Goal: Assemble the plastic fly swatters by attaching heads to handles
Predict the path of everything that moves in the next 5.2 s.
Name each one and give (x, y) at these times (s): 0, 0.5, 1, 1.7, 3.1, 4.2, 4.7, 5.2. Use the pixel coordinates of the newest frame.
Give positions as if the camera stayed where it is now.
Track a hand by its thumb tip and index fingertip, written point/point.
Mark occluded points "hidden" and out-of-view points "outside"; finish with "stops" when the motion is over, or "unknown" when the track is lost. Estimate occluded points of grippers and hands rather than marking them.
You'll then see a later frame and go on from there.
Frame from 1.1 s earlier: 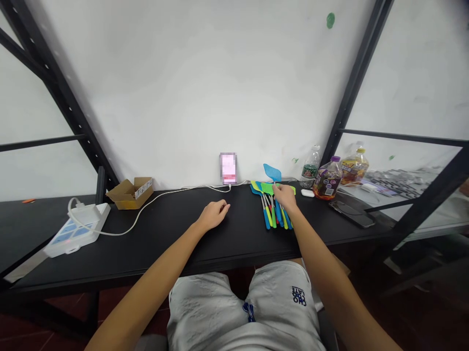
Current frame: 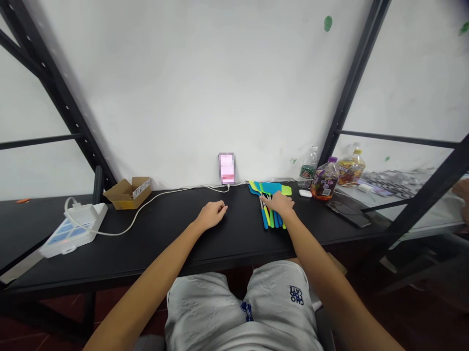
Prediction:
blue fly swatter head: (270, 187) (263, 187) (257, 185) (255, 188) (262, 186) (252, 176) (237, 182) (281, 175)
metal swatter handle with blue grip: hidden hidden hidden hidden hidden hidden (259, 187) (246, 194)
bunch of colorful fly swatters: (270, 204) (269, 203) (268, 203) (273, 199) (284, 200) stops
right hand: (261, 196)/(278, 196) (260, 204)/(273, 196) (264, 205)/(271, 193) (274, 206)/(271, 201) (270, 196)/(280, 191) (267, 187)/(266, 185) (251, 188)/(249, 185) (261, 182)/(258, 189)

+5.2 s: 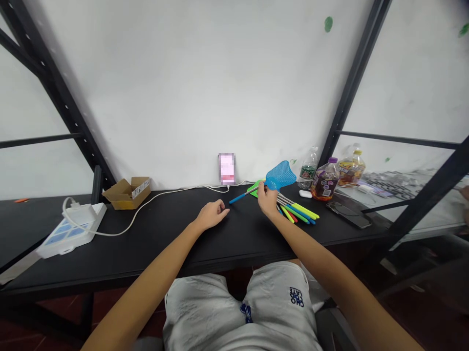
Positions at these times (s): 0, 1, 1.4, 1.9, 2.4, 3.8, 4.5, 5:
blue fly swatter head: (281, 175) (256, 186) (240, 197) (237, 198) (237, 199) (240, 205) stops
metal swatter handle with blue grip: (245, 194) (225, 199) (202, 210) (198, 214) (199, 214) (197, 214) (220, 205) (226, 203)
left hand: (228, 210)/(224, 211) (217, 206)/(214, 205) (223, 204)/(223, 206) (223, 205)/(221, 209) (222, 206)/(221, 210) (224, 205)/(217, 213) (228, 206)/(228, 207) (227, 205)/(227, 206)
right hand: (261, 182)/(258, 189) (258, 184)/(264, 190) (241, 201)/(245, 204) (244, 196)/(248, 202) (246, 196)/(250, 202) (251, 195)/(253, 197) (237, 196)/(242, 206) (243, 191)/(249, 201)

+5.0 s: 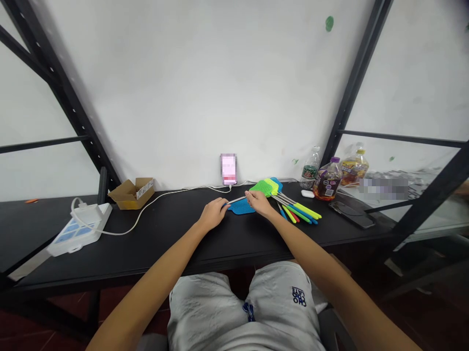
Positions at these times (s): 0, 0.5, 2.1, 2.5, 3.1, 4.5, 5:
blue fly swatter head: (242, 206) (242, 206) (242, 206) (242, 206) (242, 206) (248, 197) (250, 189)
metal swatter handle with blue grip: (229, 203) (233, 199) (233, 201) (234, 201) (233, 203) (218, 199) (214, 202)
left hand: (229, 205)/(230, 206) (225, 204)/(225, 206) (222, 207)/(222, 208) (223, 205)/(222, 206) (226, 207)/(227, 208) (216, 203)/(218, 204) (215, 203)/(218, 205)
right hand: (245, 191)/(252, 201) (256, 184)/(259, 194) unknown

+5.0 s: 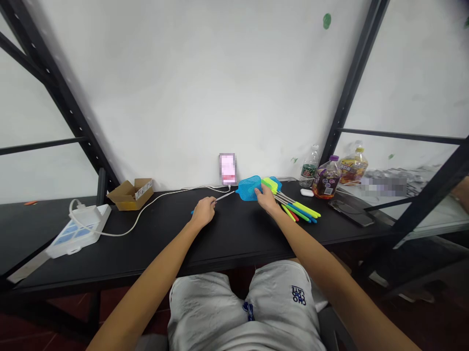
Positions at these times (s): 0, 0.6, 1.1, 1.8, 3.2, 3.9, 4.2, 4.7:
blue fly swatter head: (249, 188) (251, 191) (248, 192) (245, 188) (192, 193) stops
metal swatter handle with blue grip: (213, 202) (215, 203) (214, 204) (214, 201) (183, 213) (181, 218) stops
green fly swatter head: (262, 185) (262, 185) (262, 185) (262, 185) (248, 179) (276, 187) (288, 185) (278, 184)
green handle grip: hidden hidden hidden hidden (291, 210) (255, 196) (244, 196) (235, 207)
metal swatter rod: hidden hidden hidden hidden (270, 193) (261, 192) (261, 192) (254, 197)
left hand: (214, 203)/(217, 205) (215, 204)/(220, 205) (214, 206)/(219, 208) (214, 203)/(218, 204) (191, 209)/(185, 207) (204, 202)/(198, 200) (219, 204)/(214, 202) (231, 213)/(227, 214)
right hand: (255, 188)/(253, 189) (255, 189)/(256, 192) (250, 193)/(252, 192) (257, 188)/(258, 191) (261, 190)/(260, 191) (264, 183)/(256, 189) (269, 180)/(258, 188) (256, 183)/(250, 195)

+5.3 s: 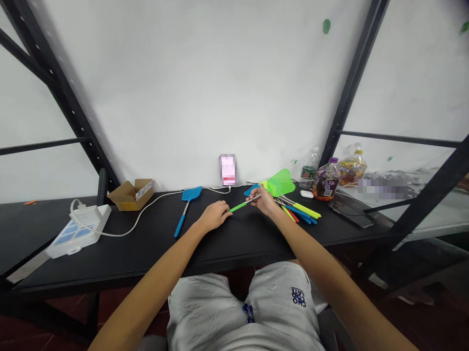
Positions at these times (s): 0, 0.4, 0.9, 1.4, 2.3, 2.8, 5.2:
green fly swatter head: (281, 183) (287, 182) (294, 184) (291, 183) (292, 182) (269, 177) (230, 208)
green handle grip: (237, 207) (235, 207) (231, 207) (232, 208) (232, 208) (227, 199) (222, 198)
metal swatter rod: (256, 197) (257, 196) (260, 196) (260, 196) (260, 196) (267, 210) hidden
left hand: (232, 213)/(228, 215) (229, 212)/(226, 214) (226, 211)/(223, 214) (227, 212)/(223, 214) (226, 212)/(222, 213) (223, 207)/(222, 207) (223, 202)/(220, 207)
right hand: (262, 181)/(254, 192) (270, 180)/(262, 188) (277, 179)/(268, 188) (275, 181)/(266, 188) (273, 179)/(265, 188) (261, 186)/(260, 192) unknown

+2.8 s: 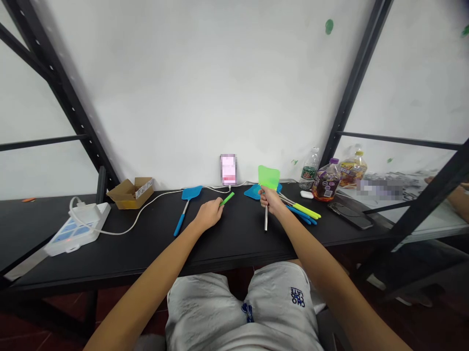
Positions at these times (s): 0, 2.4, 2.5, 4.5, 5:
green fly swatter head: (269, 177) (230, 208) stops
metal swatter rod: (267, 210) hidden (271, 198) (269, 202) (269, 202)

